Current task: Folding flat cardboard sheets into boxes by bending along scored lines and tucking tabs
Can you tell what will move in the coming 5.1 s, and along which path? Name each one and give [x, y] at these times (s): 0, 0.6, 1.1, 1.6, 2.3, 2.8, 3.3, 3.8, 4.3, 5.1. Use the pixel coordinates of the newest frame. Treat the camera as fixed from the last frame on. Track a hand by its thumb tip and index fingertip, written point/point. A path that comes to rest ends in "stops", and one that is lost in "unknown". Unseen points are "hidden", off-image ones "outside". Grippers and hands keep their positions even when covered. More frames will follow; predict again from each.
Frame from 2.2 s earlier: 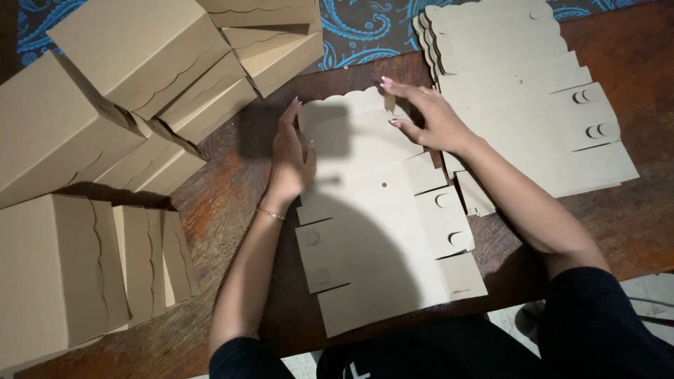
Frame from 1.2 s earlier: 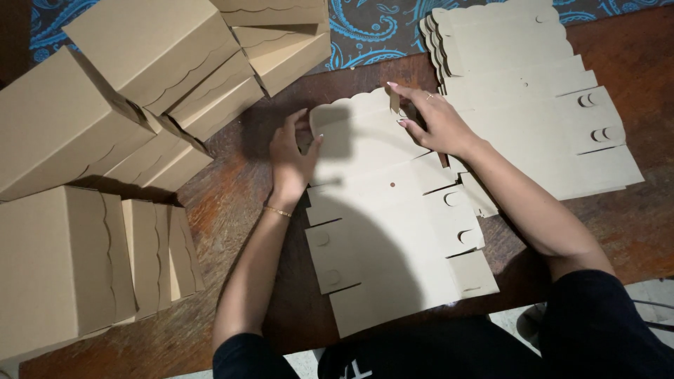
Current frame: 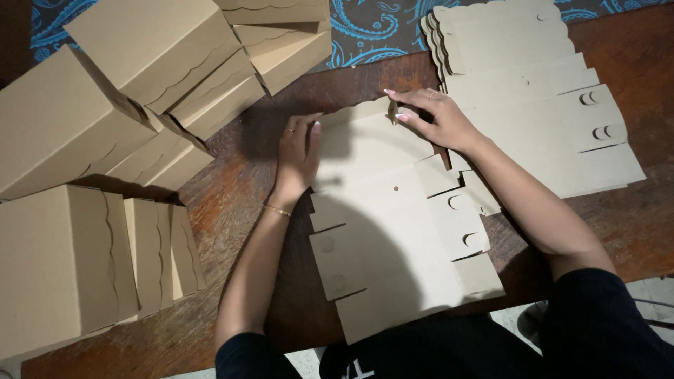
left hand: [314, 128]/[321, 114] [390, 118]/[383, 88] [394, 116]/[383, 91] [386, 112]/[376, 99] [396, 126]/[387, 102] [401, 124]/[390, 104] [401, 123]/[391, 105] [403, 122]/[396, 103] [389, 117]/[384, 110] [391, 116]/[392, 110]
right hand: [398, 117]/[389, 98] [392, 127]/[388, 82] [397, 120]/[392, 81] [399, 123]/[397, 88] [398, 118]/[396, 114] [400, 114]/[396, 114] [398, 111]/[397, 112] [396, 111]/[401, 115] stops

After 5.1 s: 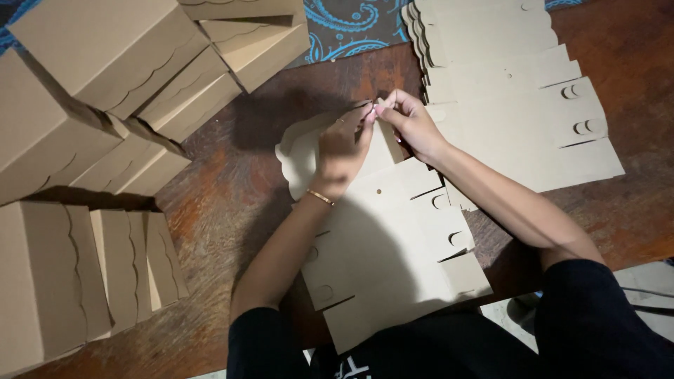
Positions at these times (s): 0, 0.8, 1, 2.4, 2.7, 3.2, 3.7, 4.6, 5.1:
left hand: [372, 114]/[372, 107] [370, 114]/[374, 107] [371, 116]/[374, 108] [376, 124]/[376, 117] [376, 127]/[375, 117] [294, 124]/[282, 107] [308, 171]/[283, 139] [288, 152]/[294, 158] [285, 153]/[295, 159]
right hand: [376, 109]/[383, 115] [385, 104]/[389, 100] [384, 103]/[388, 95] [385, 107]/[386, 99] [382, 116]/[381, 103] [373, 121]/[386, 125] [296, 154]/[298, 140] [304, 149]/[296, 140] [297, 158]/[310, 157]

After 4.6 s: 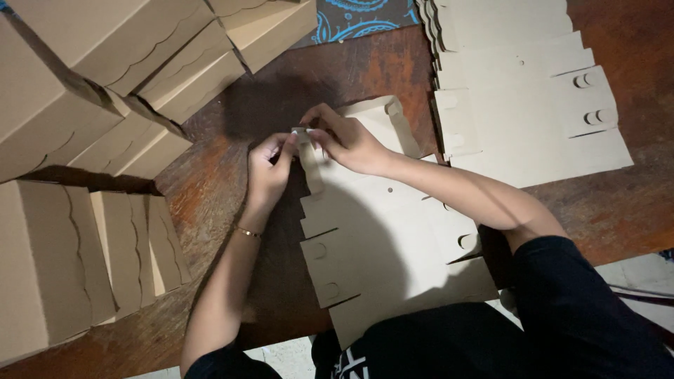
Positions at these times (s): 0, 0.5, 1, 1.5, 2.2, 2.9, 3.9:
right hand: [315, 131]/[305, 122] [307, 140]/[320, 139] [314, 134]/[318, 141] [313, 133]/[317, 138] [311, 132]/[316, 139] [312, 129]/[311, 142] [311, 131]/[310, 130]

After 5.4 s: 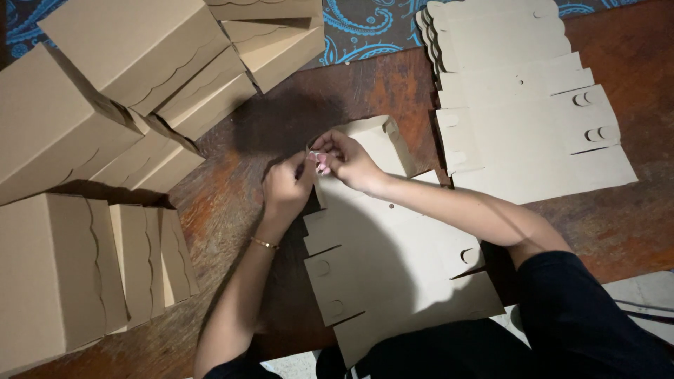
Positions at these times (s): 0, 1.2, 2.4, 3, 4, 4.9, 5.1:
die-cut cardboard box blank: [388, 228] [387, 229] [391, 226] [389, 224] [374, 211] [379, 193] [376, 193]
left hand: [313, 156]/[309, 173] [318, 167]/[306, 180] [310, 155]/[308, 177] [311, 155]/[310, 176] [313, 172]/[303, 177] [382, 157]/[373, 152] [406, 151]/[383, 165]
right hand: [317, 156]/[314, 147] [314, 158]/[311, 155] [610, 358]/[488, 319] [650, 337]/[519, 325] [431, 161]/[441, 142] [397, 178]/[410, 171] [394, 185]/[405, 176]

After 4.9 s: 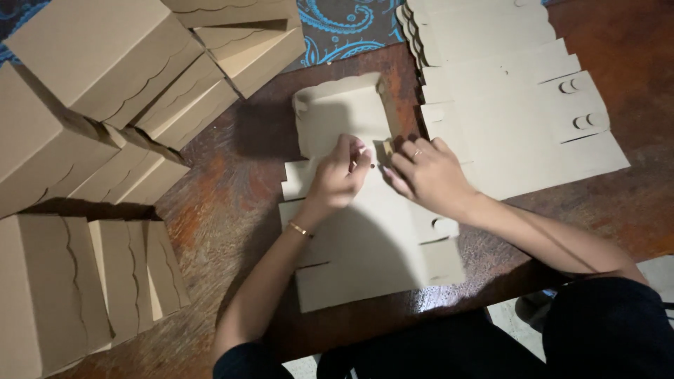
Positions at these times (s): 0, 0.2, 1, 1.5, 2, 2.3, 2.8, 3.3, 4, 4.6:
die-cut cardboard box blank: [368, 189] [364, 190] [345, 167] [345, 168] [351, 170] [348, 169] [342, 166] [352, 162] [351, 161] [362, 158]
left hand: [369, 153]/[360, 148] [392, 146]/[370, 161] [375, 126]/[358, 135] [370, 138]/[353, 148] [384, 163]/[382, 135] [379, 164]/[384, 138] [382, 184]/[386, 148] [423, 198]/[401, 149] [343, 173]/[320, 177] [304, 188]/[276, 176]
right hand: [386, 173]/[398, 166] [382, 181]/[393, 171] [411, 147]/[418, 147] [406, 136]/[406, 142] [408, 142]/[397, 141] [401, 149]/[393, 150] [399, 155]/[396, 157] [397, 152]/[400, 153] [400, 148]/[411, 141] [417, 125]/[417, 115]

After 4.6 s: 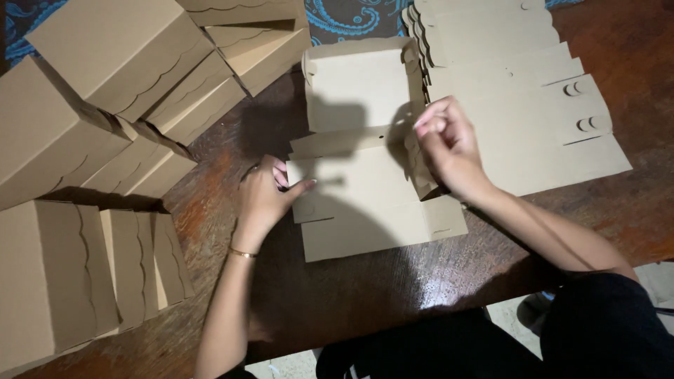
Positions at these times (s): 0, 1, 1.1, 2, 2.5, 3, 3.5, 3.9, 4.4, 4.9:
die-cut cardboard box blank: [366, 158] [383, 163] [380, 165] [400, 177] [402, 175] [395, 166] [387, 173] [389, 171] [380, 171] [383, 174]
left hand: [309, 186]/[282, 174] [325, 172]/[326, 168] [332, 176]/[333, 172] [381, 225]/[360, 232] [368, 218]/[357, 221] [324, 181]/[331, 180] [338, 180]/[336, 192] [329, 175]/[332, 186] [326, 174]/[326, 186] [335, 177]/[329, 188]
right hand: [421, 126]/[421, 117] [337, 179]/[340, 166] [342, 169]/[328, 152] [345, 178]/[366, 148] [358, 159]/[354, 144] [360, 153]/[355, 136] [350, 179]/[353, 177] [342, 175]/[342, 179] [338, 179]/[345, 194] [343, 177]/[341, 201]

